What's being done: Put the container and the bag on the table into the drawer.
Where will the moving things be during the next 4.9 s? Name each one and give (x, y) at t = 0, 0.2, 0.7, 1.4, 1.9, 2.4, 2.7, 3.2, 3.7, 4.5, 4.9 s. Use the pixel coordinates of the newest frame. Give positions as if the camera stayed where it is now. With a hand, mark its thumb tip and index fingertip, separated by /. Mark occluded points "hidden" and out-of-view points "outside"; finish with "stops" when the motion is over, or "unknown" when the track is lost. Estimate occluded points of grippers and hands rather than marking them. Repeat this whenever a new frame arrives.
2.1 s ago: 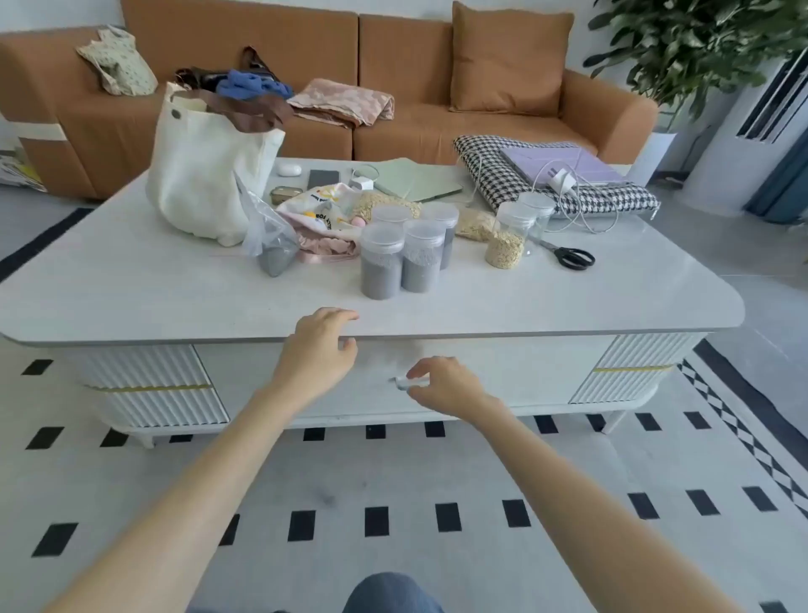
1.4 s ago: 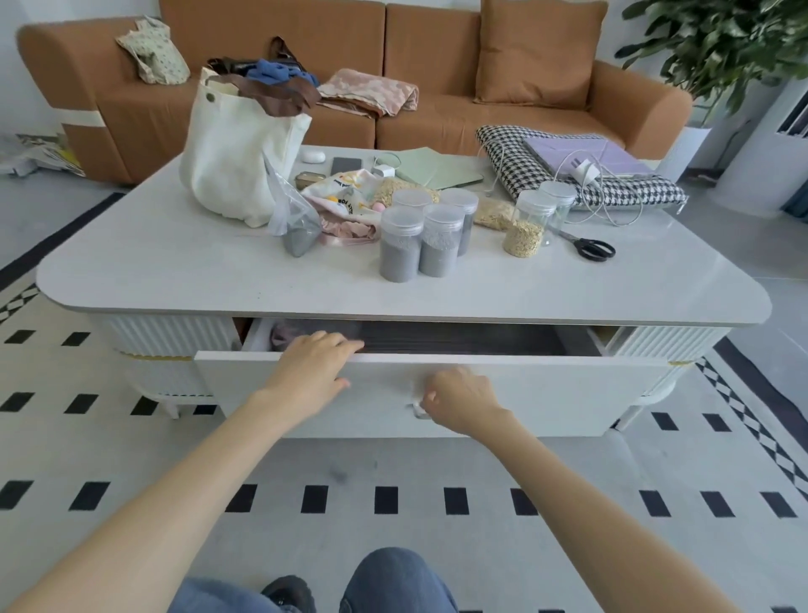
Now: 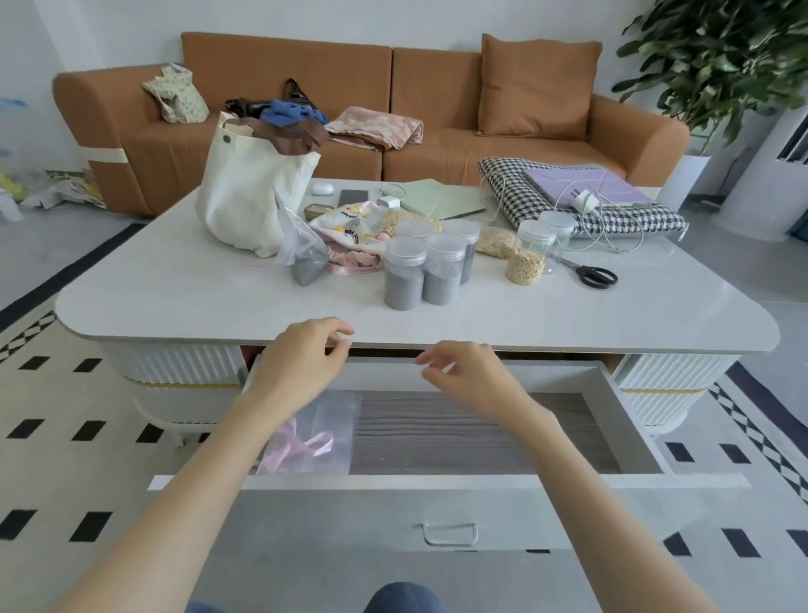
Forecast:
jar of gray powder: (404, 274) (404, 274) (400, 277) (391, 339) (424, 413) (420, 398) (414, 388) stops
jar of gray powder: (443, 269) (443, 269) (443, 269) (443, 269) (443, 269) (443, 269) (443, 269) (443, 269) (439, 267) (443, 362) (465, 416)
left hand: (346, 335)/(354, 327) (350, 309)/(357, 291) (345, 317)/(344, 296) (327, 339)/(333, 314) (341, 348)/(351, 312) (351, 344)/(366, 311) (356, 346)/(374, 315) (357, 328)/(367, 303) (356, 312)/(362, 284) (378, 370)/(386, 368) (399, 407)/(420, 377)
right hand: (426, 368)/(417, 362) (417, 295)/(418, 272) (391, 257)/(404, 240) (373, 313)/(402, 288) (415, 414)/(416, 373) (413, 411)/(437, 397) (403, 401)/(426, 394) (424, 382)/(433, 397) (419, 280)/(464, 249) (431, 358)/(456, 332) (457, 428)/(477, 384)

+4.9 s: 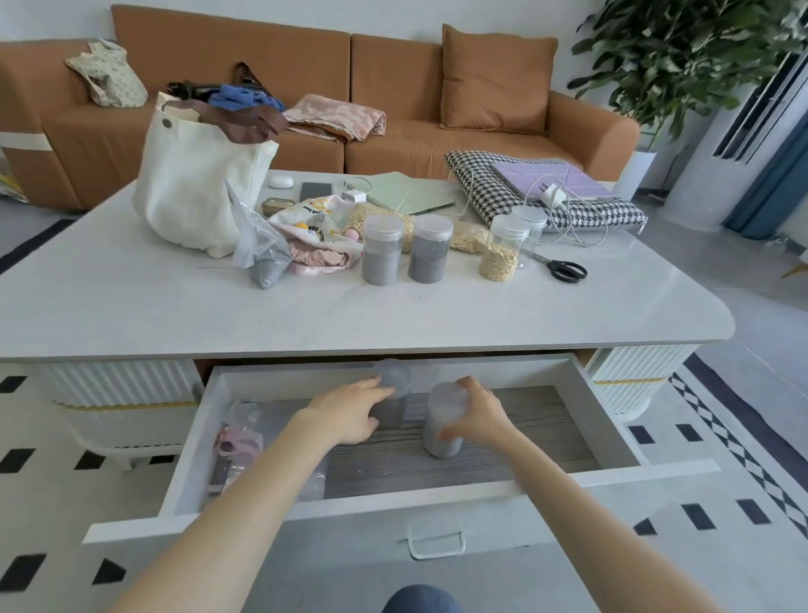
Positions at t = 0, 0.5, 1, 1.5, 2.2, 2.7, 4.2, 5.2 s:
jar of gray powder: (391, 393) (389, 393) (389, 393) (392, 394) (383, 386) (383, 386) (388, 391) (368, 396)
jar of gray powder: (444, 420) (428, 391) (428, 392) (428, 393) (408, 390) stops
jar of dark gray powder: (429, 249) (429, 249) (429, 249) (429, 249) (421, 238) (421, 251) (461, 390) (440, 391)
left hand: (375, 416)/(396, 382) (371, 413)/(392, 381) (373, 412)/(391, 378) (377, 400)/(389, 381) (349, 300)/(358, 278) (344, 311)/(352, 288) (384, 403)/(386, 367) (356, 400)/(364, 353)
right hand: (437, 433)/(455, 385) (425, 407)/(452, 380) (448, 406)/(454, 393) (452, 388)/(437, 371) (418, 260)/(456, 219) (416, 254)/(451, 228) (452, 399)/(479, 360) (433, 400)/(458, 370)

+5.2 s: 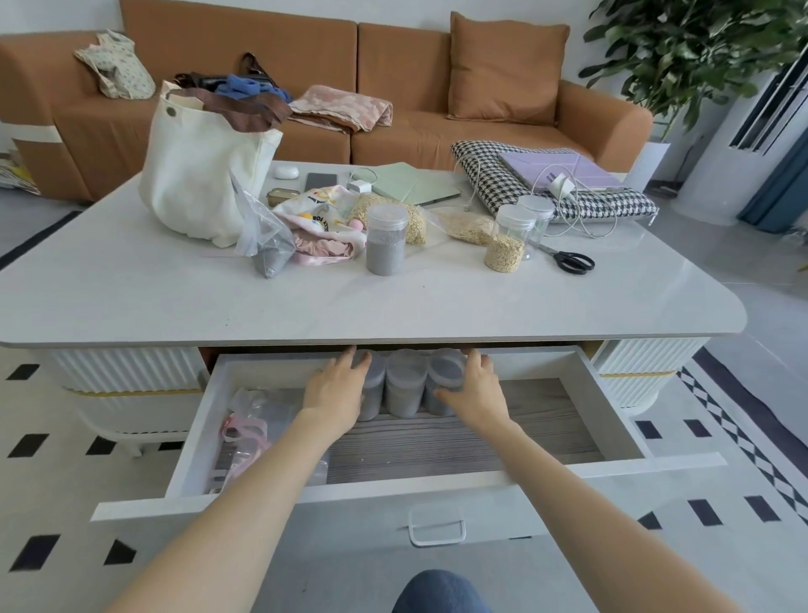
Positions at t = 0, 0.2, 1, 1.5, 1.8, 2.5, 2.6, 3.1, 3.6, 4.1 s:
jar of gray powder: (385, 239) (385, 239) (385, 239) (385, 239) (386, 239) (420, 293) (438, 319) (491, 407) (480, 381) (481, 380)
left hand: (359, 389)/(367, 343) (365, 399)/(365, 337) (358, 399)/(357, 341) (373, 335)/(382, 320) (345, 322)/(349, 292) (383, 362)/(381, 321) (390, 373)/(390, 319) (398, 384)/(402, 323) (392, 382)/(402, 324) (388, 380)/(402, 323)
right hand: (436, 390)/(462, 361) (421, 398)/(432, 343) (410, 387)/(413, 343) (414, 280)/(416, 271) (374, 238)/(414, 208) (404, 274)/(434, 247) (421, 306)/(449, 270) (485, 415)/(503, 374) (468, 385)/(502, 359) (445, 395)/(468, 389)

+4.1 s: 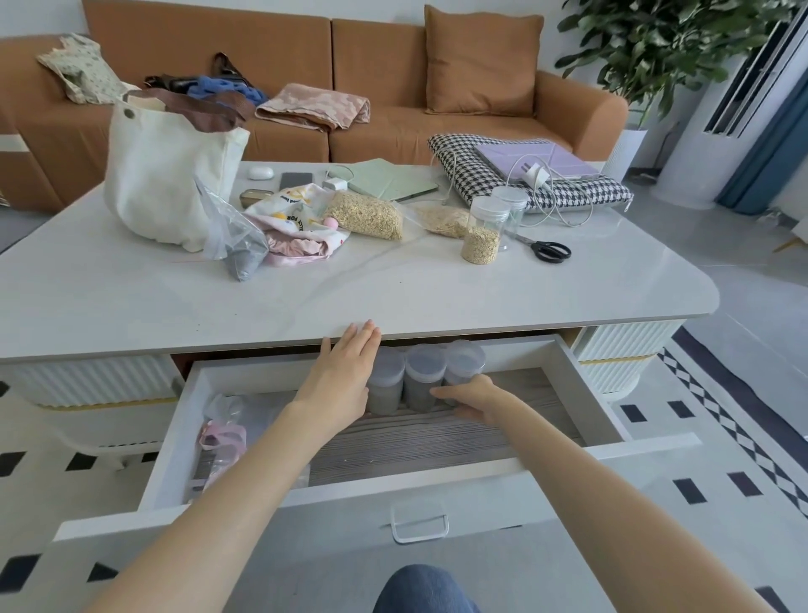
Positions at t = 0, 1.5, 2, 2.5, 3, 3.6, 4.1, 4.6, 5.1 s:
jar of oats: (484, 231) (477, 232) (442, 226) (473, 376) (511, 387) (495, 368) stops
empty clear jar: (509, 214) (509, 214) (509, 214) (509, 214) (509, 214) (509, 214) (509, 214) (497, 209) (494, 222)
left hand: (365, 377)/(377, 320) (388, 323)/(394, 304) (382, 328)/(383, 305) (378, 345)/(385, 310) (391, 360)/(409, 325) (377, 345)/(411, 320) (404, 331)/(409, 296) (417, 333)/(416, 302) (415, 337)/(415, 304)
right hand: (426, 390)/(450, 382) (470, 220)/(496, 202) (441, 208)/(482, 194) (459, 364)/(494, 331) (502, 389)/(537, 358) (486, 370)/(524, 340) (500, 292)/(488, 293) (494, 220)/(497, 180) (496, 209)/(496, 188)

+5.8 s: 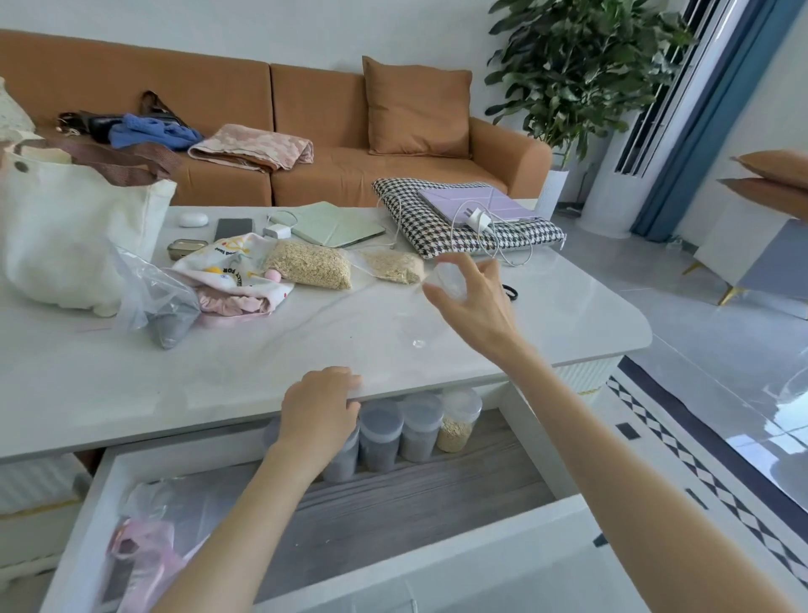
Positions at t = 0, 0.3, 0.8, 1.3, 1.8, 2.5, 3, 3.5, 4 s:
empty clear jar: (441, 303) (496, 435) (502, 427) (499, 419) (496, 410) (501, 420) stops
large zip bag of oats: (312, 264) (312, 264) (312, 264) (312, 264) (312, 264) (312, 264) (312, 264) (297, 258) (300, 241)
left hand: (356, 390)/(359, 369) (369, 408)/(380, 376) (368, 420)/(380, 374) (363, 416)/(379, 373) (364, 416)/(380, 373) (329, 383)/(339, 353) (256, 340)/(268, 313) (224, 331)/(234, 306) (244, 331)/(254, 310)
right hand: (427, 285)/(434, 259) (477, 401)/(475, 374) (492, 422)/(506, 399) (503, 428)/(513, 387) (489, 417)/(522, 400) (478, 398)/(481, 406) (353, 314)/(353, 295) (306, 284)/(308, 252) (328, 253)/(322, 246)

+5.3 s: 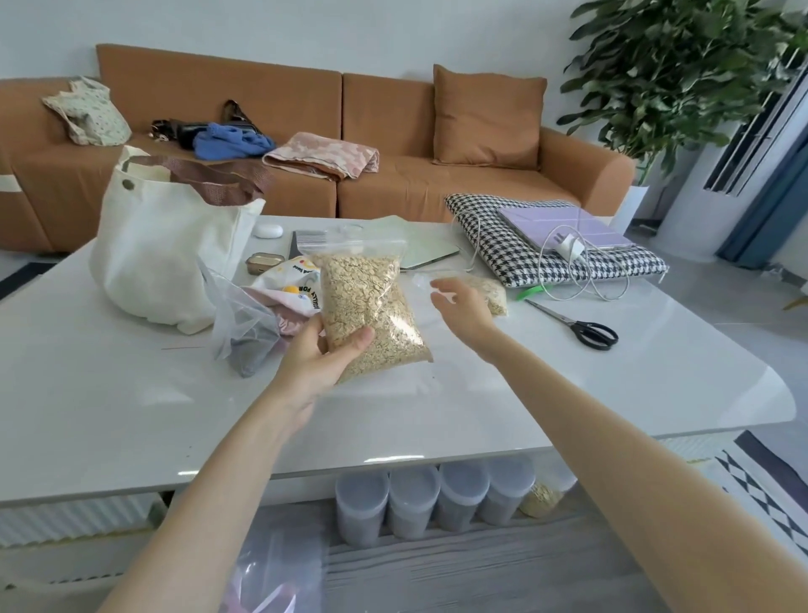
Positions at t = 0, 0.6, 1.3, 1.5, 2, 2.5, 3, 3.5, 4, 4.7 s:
large zip bag of oats: (366, 307) (357, 302) (370, 335) (384, 403) (392, 561) (395, 591) (480, 580) (583, 549) (586, 536) (603, 540)
half-filled zip bag of oats: (485, 294) (474, 292) (457, 298) (467, 356) (503, 547) (504, 562) (553, 535) (708, 559) (662, 564) (670, 554)
left hand: (374, 332)/(362, 312) (364, 334)/(348, 306) (395, 375)/(379, 331) (415, 450)/(398, 375) (437, 606)/(400, 510) (399, 551)/(394, 532) (472, 508)/(482, 520) (580, 481)/(585, 504) (597, 463)/(599, 469) (586, 471)/(581, 453)
right hand: (435, 293)/(430, 284) (457, 310)/(454, 298) (506, 272)/(488, 282) (517, 321)/(492, 327) (524, 485)/(508, 510) (505, 523)/(514, 480) (611, 504)/(583, 492) (793, 536)/(793, 561) (692, 512)/(709, 551) (695, 502)/(701, 517)

